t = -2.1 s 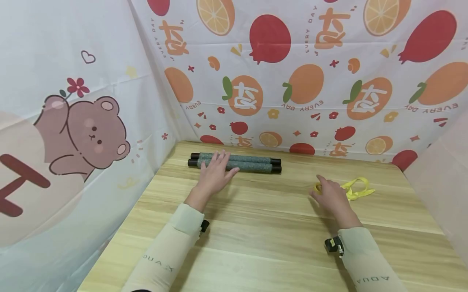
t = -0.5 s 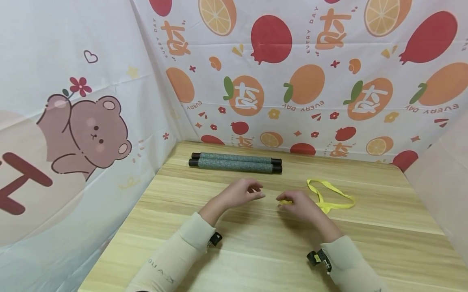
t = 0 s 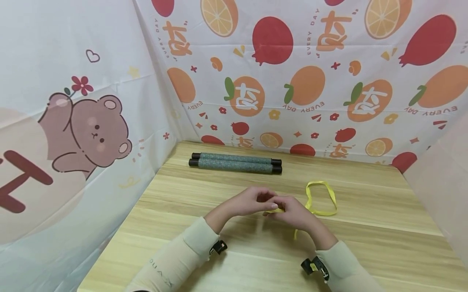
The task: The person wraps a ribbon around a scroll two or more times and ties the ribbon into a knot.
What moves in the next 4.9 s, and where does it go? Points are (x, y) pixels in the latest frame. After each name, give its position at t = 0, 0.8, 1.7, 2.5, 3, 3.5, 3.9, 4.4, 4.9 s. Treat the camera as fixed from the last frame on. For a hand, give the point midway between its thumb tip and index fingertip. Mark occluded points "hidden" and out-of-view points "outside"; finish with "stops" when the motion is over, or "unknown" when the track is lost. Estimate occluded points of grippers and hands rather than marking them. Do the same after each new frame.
yellow ribbon: (311, 207) (283, 213) (279, 202) (274, 194) (281, 190) (280, 190) (279, 200) (279, 202) (279, 204)
left hand: (266, 202) (250, 211) (216, 190) (183, 177) (168, 171) (160, 167) (163, 183) (163, 187) (165, 189)
right hand: (253, 214) (260, 216) (298, 217) (345, 217) (375, 211) (373, 211) (373, 216) stops

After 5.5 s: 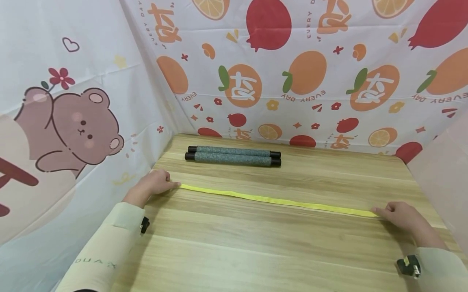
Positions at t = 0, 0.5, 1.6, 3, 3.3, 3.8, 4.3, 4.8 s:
yellow ribbon: (276, 201) (276, 201) (273, 201) (268, 201) (265, 201) stops
left hand: (159, 187) (158, 187) (183, 187) (214, 199) (215, 201) (215, 204) stops
right hand: (371, 214) (370, 215) (338, 214) (282, 209) (273, 203) (264, 189) (252, 168) (243, 162)

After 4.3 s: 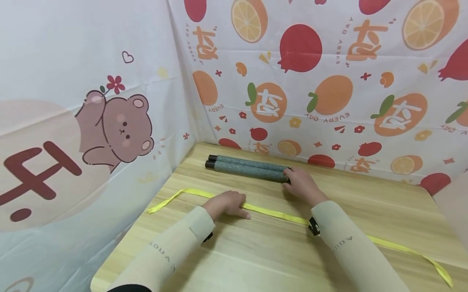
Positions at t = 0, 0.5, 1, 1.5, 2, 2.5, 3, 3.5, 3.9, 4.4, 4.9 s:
left hand: (233, 213) (233, 214) (233, 215) (233, 214) (232, 214) (233, 214) (231, 217) (241, 205) (240, 170) (239, 154) (242, 151)
right hand: (271, 180) (262, 173) (258, 172) (255, 172) (256, 174) (257, 180) (258, 182) (262, 182) (265, 180) (261, 183) (260, 192)

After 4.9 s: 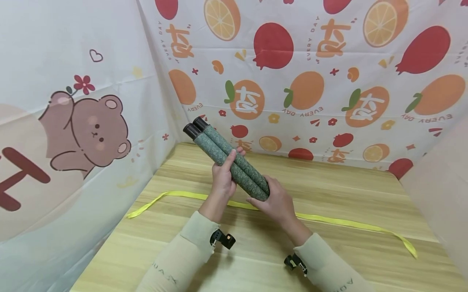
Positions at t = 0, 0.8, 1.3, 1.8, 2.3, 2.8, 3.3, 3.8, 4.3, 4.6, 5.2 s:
green rolled scroll with dark end caps: (232, 164) (233, 172) (236, 176) (239, 180) (244, 183) (251, 180) (264, 184) (269, 191) (271, 200) (272, 203) (272, 205)
left hand: (222, 148) (224, 157) (225, 156) (228, 160) (234, 161) (243, 160) (256, 164) (263, 171) (267, 179) stops
right hand: (242, 188) (242, 197) (256, 204) (263, 208) (268, 212) (270, 215) (275, 229) (266, 226) (257, 216) (255, 212) (255, 212)

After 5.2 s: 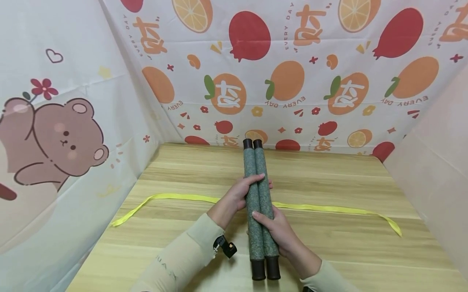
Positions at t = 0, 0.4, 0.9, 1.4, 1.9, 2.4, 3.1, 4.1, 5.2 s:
green rolled scroll with dark end caps: (259, 200) (258, 201) (259, 203) (260, 204) (261, 204) (261, 206) (260, 210) stops
left hand: (253, 175) (254, 176) (251, 177) (248, 179) (249, 180) (251, 184) (248, 191) (244, 193) (245, 194)
right hand: (242, 209) (242, 209) (242, 211) (246, 208) (252, 206) (253, 211) (252, 216) stops

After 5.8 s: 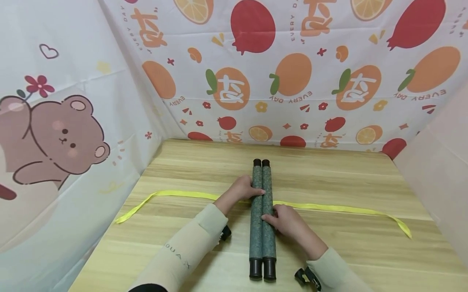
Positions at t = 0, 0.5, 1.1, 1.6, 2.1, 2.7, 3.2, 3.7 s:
left hand: (247, 193) (246, 191) (241, 184) (229, 194) (223, 202) (222, 203) (220, 200) (225, 194)
right hand: (255, 219) (255, 219) (264, 200) (274, 199) (275, 205) (276, 208) stops

